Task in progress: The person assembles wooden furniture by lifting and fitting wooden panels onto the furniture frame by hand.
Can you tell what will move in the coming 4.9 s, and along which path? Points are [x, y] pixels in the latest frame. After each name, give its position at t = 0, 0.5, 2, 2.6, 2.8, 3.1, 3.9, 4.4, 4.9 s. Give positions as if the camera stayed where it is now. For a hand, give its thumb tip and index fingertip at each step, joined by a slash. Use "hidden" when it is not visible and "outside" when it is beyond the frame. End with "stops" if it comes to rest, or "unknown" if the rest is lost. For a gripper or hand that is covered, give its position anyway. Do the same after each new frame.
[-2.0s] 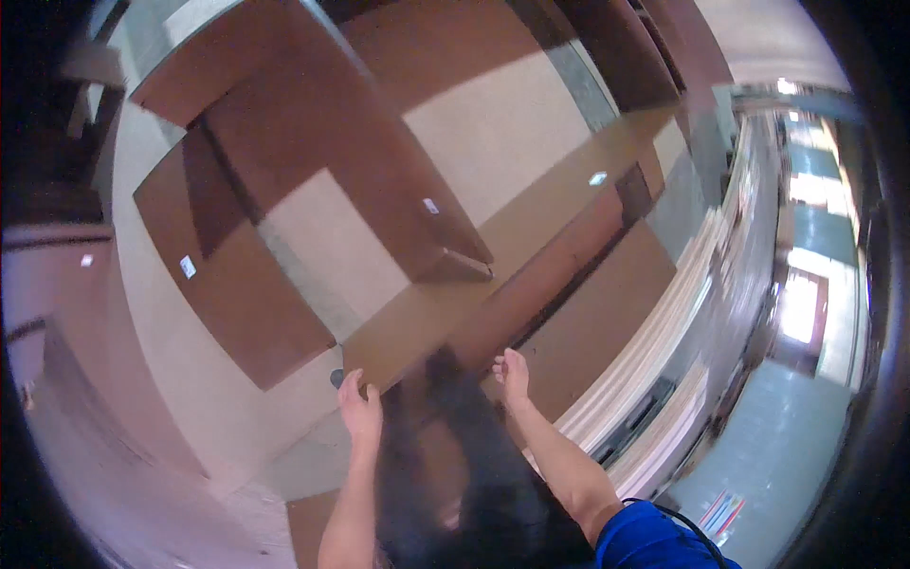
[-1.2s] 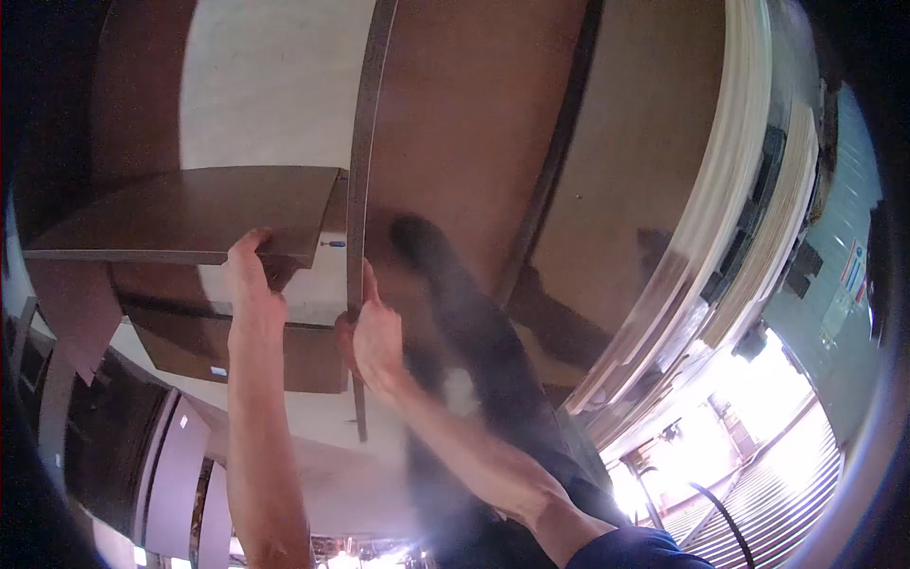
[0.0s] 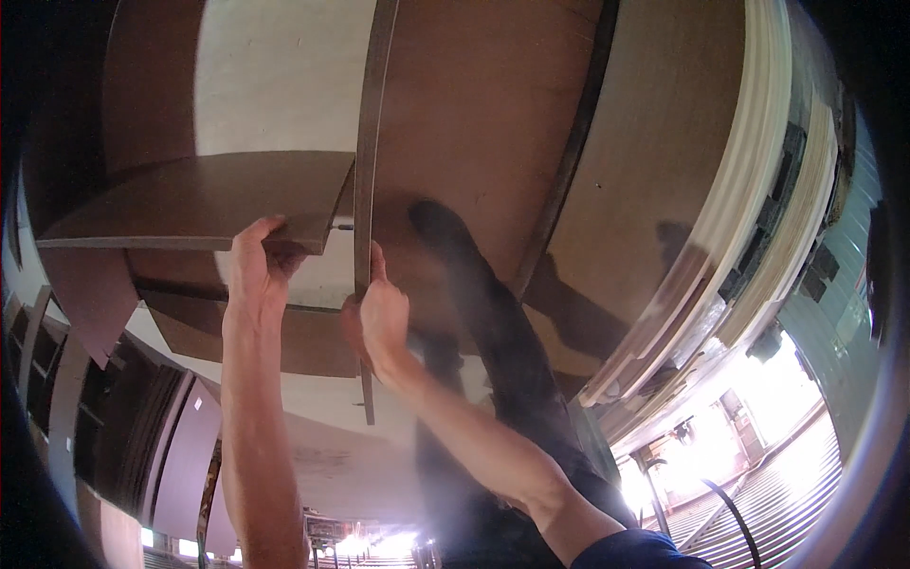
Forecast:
brown wooden divider panel with label: [206, 196] [190, 203] [210, 192] [219, 203] [204, 198] [198, 201] [143, 255] stops
long brown wooden side panel: [367, 149] [359, 125] [375, 120] [374, 164] [369, 168] [362, 169] [320, 112] stops
left hand: [272, 216]/[282, 214] [272, 214]/[284, 212] [298, 195]/[308, 200] [281, 214]/[288, 214] [269, 215]/[275, 214] [269, 219]/[277, 216] [371, 466]/[365, 456] [376, 494]/[377, 487] [283, 460]/[281, 451]
right hand: [373, 280]/[369, 249] [343, 219]/[368, 166] [373, 183]/[372, 181] [348, 301]/[393, 220] [349, 300]/[381, 238] [359, 292]/[371, 242] [536, 269]/[536, 249] [477, 365]/[478, 352] [443, 433]/[445, 428]

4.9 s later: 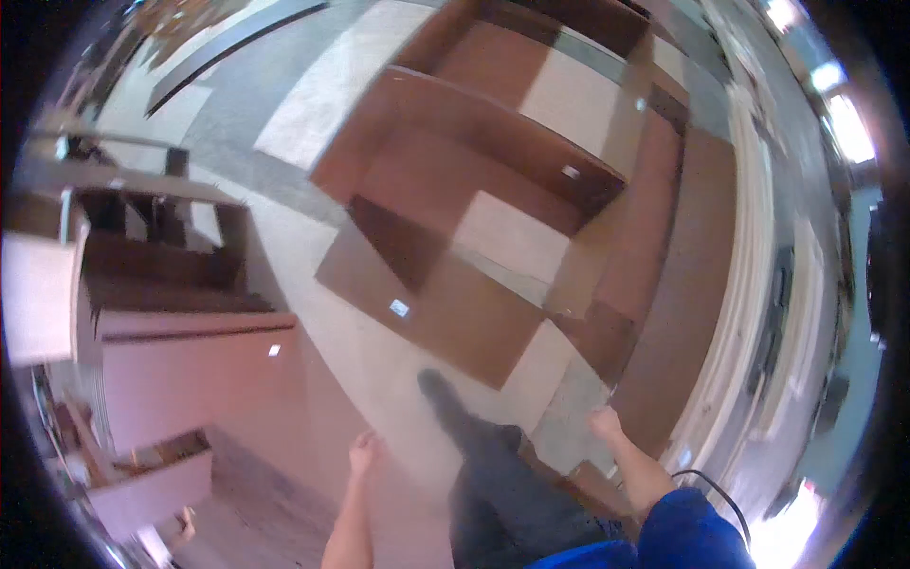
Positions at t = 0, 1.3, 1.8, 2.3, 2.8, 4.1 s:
brown wooden end panel with label: [424, 296] [409, 282] [356, 249] [389, 226] [390, 222] [449, 254]
left hand: [371, 440]/[370, 434] [316, 261]/[310, 263] [313, 213]/[322, 217] [368, 219]/[362, 215] [370, 215]/[361, 210] [302, 181]/[306, 175]
right hand: [589, 420]/[588, 418] [515, 382]/[528, 389] [435, 298]/[435, 279] [448, 259]/[460, 255] [456, 254]/[456, 249] [500, 261]/[516, 254]

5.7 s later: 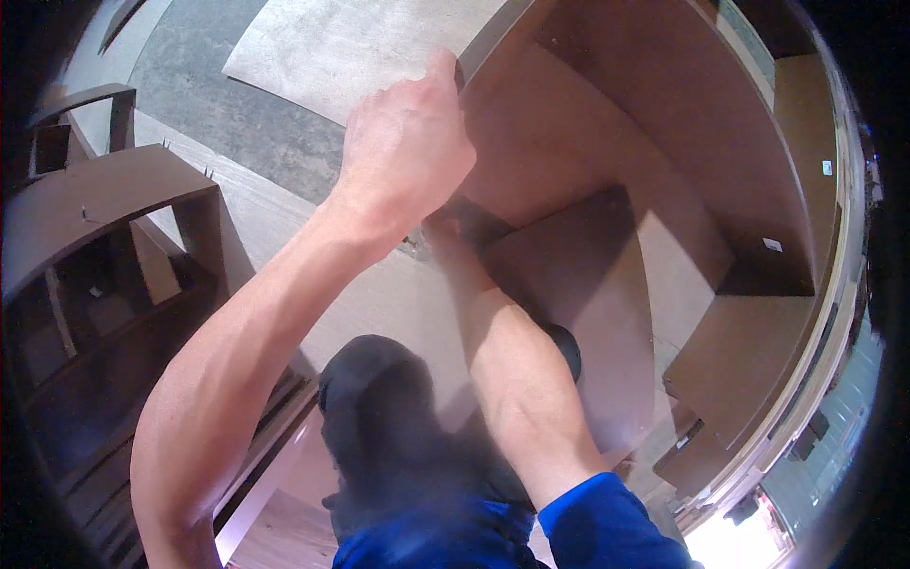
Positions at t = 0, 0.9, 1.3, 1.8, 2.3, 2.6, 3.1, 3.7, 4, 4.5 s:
brown wooden end panel with label: [583, 306] [565, 326] [568, 342] [531, 380] [544, 314] [549, 304] [552, 299] [578, 292] [594, 300] [621, 307]
left hand: [453, 113]/[437, 82] [448, 86]/[422, 51] [472, 344]/[479, 320] [460, 269]/[448, 244] [468, 239]/[452, 213] [459, 225]/[442, 208] [447, 229]/[435, 217] [465, 225]/[461, 208] [420, 246]/[395, 225] [454, 269]/[416, 237]
right hand: [444, 170]/[450, 172] [630, 347]/[655, 334] [626, 352]/[647, 342] [625, 453]/[640, 437] [654, 445]/[668, 434] [656, 440]/[678, 422] [663, 435]/[689, 414] [677, 431]/[701, 417] [657, 422]/[672, 414] [676, 418]/[700, 412]

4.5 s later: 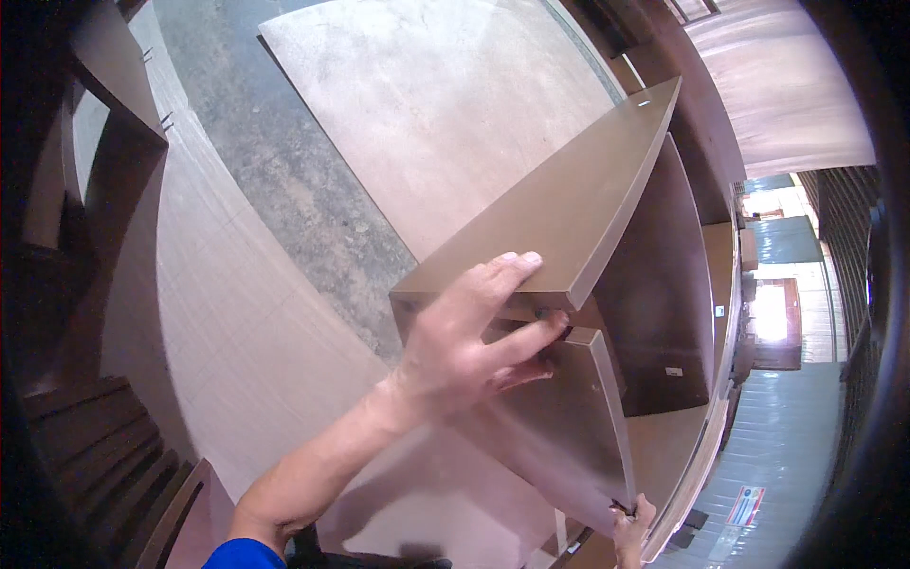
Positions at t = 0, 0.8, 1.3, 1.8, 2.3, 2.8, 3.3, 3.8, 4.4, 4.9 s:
long brown wooden side panel: [715, 363] [715, 363] [715, 363] [715, 363] [715, 363] [715, 363] [715, 363] [649, 406] [658, 426] [646, 429]
brown wooden end panel with label: [547, 427] [521, 414] [540, 424] [610, 495] [510, 464] [572, 483] [582, 506] [621, 530] stops
left hand: [537, 362]/[560, 315] [604, 259]/[575, 189] [617, 223]/[587, 201] [564, 174]/[539, 170] [506, 176]/[494, 154] [576, 202]/[557, 169] [647, 525]/[659, 511] [627, 522]/[632, 510] stops
right hand: [612, 510]/[634, 498] [598, 486]/[619, 475] [562, 420]/[573, 398] [574, 424]/[582, 394] [615, 544]/[607, 528] [619, 527]/[612, 519] [587, 509]/[594, 504] [591, 501]/[613, 493] [589, 505]/[608, 497] [562, 488]/[575, 481]

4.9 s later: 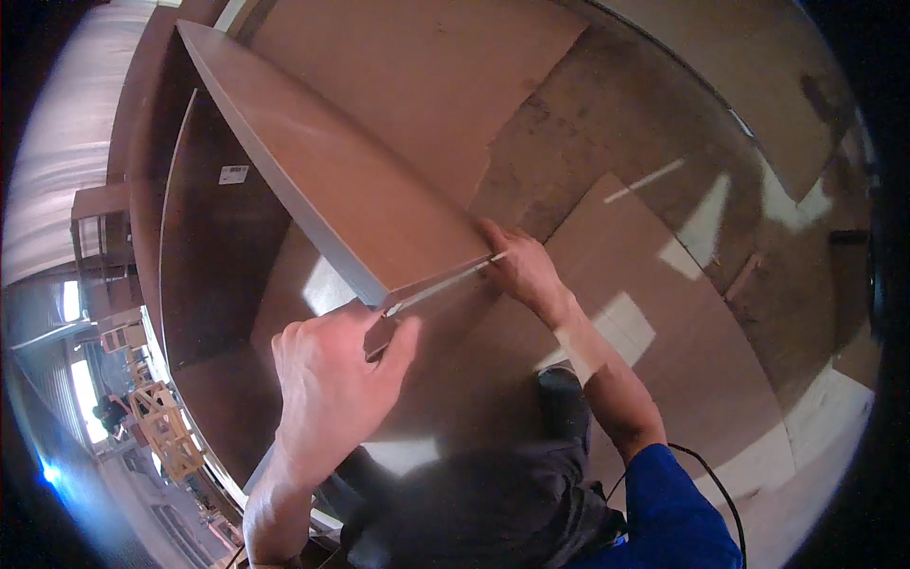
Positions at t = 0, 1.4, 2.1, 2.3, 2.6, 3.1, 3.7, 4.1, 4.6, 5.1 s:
long brown wooden side panel: [320, 164] [322, 148] [338, 155] [348, 154] [347, 141] [318, 130] [321, 133] [268, 125] [231, 122] [303, 155]
brown wooden end panel with label: [434, 377] [415, 371] [409, 379] [414, 379] [398, 371] [400, 357] [394, 366] [398, 378] [358, 405] [400, 378]
left hand: [411, 322]/[390, 318] [393, 341]/[402, 309] [403, 334]/[417, 312] [404, 330]/[418, 300] [370, 320]/[369, 298] [356, 322]/[335, 295] [363, 332]/[341, 303] [385, 330]/[362, 304] [393, 325]/[374, 309] [384, 323]/[363, 302]
right hand: [490, 263]/[484, 225] [485, 256]/[482, 236] [483, 267]/[473, 272] [490, 260]/[478, 263] [487, 262]/[477, 266] [497, 252]/[474, 203] [491, 249]/[469, 206] [433, 190]/[421, 172] [421, 174]/[405, 165] [424, 180]/[415, 174]

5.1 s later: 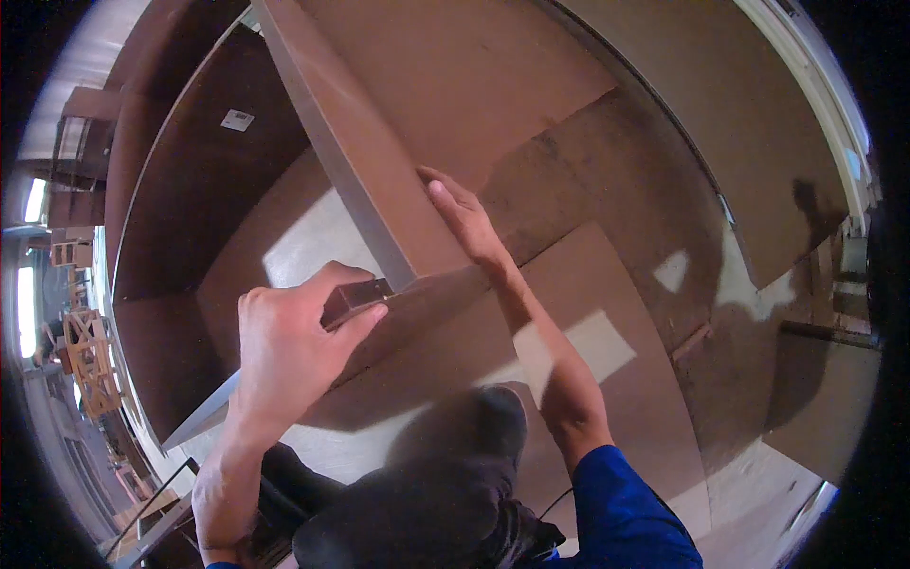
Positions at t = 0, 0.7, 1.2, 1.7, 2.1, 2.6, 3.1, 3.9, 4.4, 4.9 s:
brown wooden divider panel with label: [199, 178] [199, 178] [199, 178] [199, 178] [199, 178] [200, 166] [198, 159] [191, 177] stops
long brown wooden side panel: [334, 121] [337, 117] [334, 105] [348, 88] [261, 26] outside outside [303, 40] [324, 139] [320, 123]
brown wooden end panel with label: [355, 367] [357, 362] [357, 356] [377, 361] [323, 385] [323, 385] [323, 385] [323, 385] [323, 385] [314, 363]
left hand: [377, 311]/[361, 285] [377, 319]/[362, 291] [376, 316]/[361, 288] [378, 321]/[361, 293] [371, 310]/[358, 277] [249, 69]/[242, 52] [254, 61]/[249, 54] [251, 49]/[254, 39] [308, 387]/[267, 310] [323, 319]/[290, 314]
right hand: [433, 183]/[422, 173] [439, 176]/[420, 176] [437, 185]/[423, 184] [467, 177]/[457, 162] [434, 176]/[418, 167] [284, 129]/[304, 54] [318, 133]/[308, 52] [363, 84]/[363, 97] [422, 201]/[412, 188] [419, 217]/[406, 187]

